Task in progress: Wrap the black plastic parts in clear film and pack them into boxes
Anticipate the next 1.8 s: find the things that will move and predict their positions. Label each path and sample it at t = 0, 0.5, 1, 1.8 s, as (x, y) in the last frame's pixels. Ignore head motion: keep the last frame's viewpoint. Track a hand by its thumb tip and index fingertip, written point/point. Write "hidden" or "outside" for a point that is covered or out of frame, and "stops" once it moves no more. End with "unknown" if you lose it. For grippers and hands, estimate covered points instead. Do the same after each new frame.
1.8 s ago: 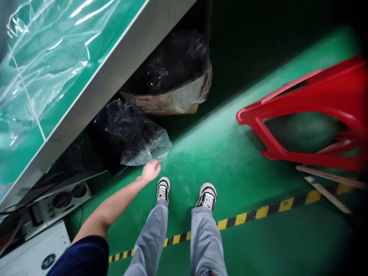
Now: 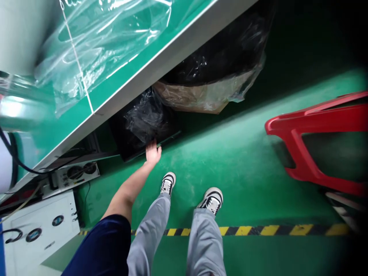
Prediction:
shallow black plastic crate: (143, 125) (157, 158) (173, 193) (183, 182)
crumpled clear plastic bag: (145, 119) (157, 139) (168, 160) (190, 174)

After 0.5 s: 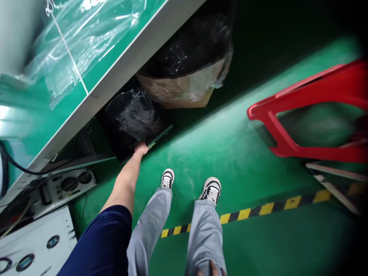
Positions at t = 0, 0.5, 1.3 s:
shallow black plastic crate: (153, 145) (172, 178) (181, 171)
crumpled clear plastic bag: (152, 136) (165, 155) (188, 167)

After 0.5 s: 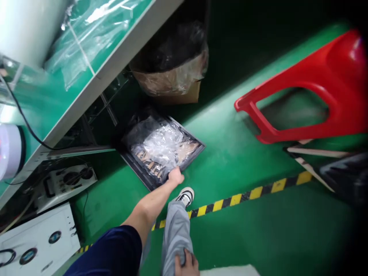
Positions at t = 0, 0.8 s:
shallow black plastic crate: (161, 150) (171, 151)
crumpled clear plastic bag: (160, 144) (181, 155)
left hand: (180, 174)/(178, 170) (162, 166)/(165, 157)

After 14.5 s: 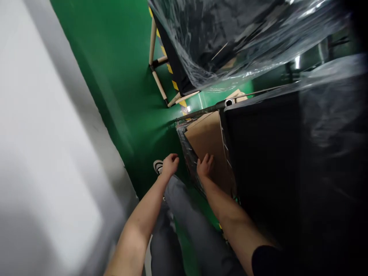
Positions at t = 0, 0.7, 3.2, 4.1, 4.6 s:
brown cardboard sheets: (210, 147) (216, 148) outside outside hidden
left hand: (178, 158)/(179, 155) (196, 136)/(195, 128) outside unknown
right hand: (200, 159)/(207, 153) (204, 165)/(210, 159) outside unknown

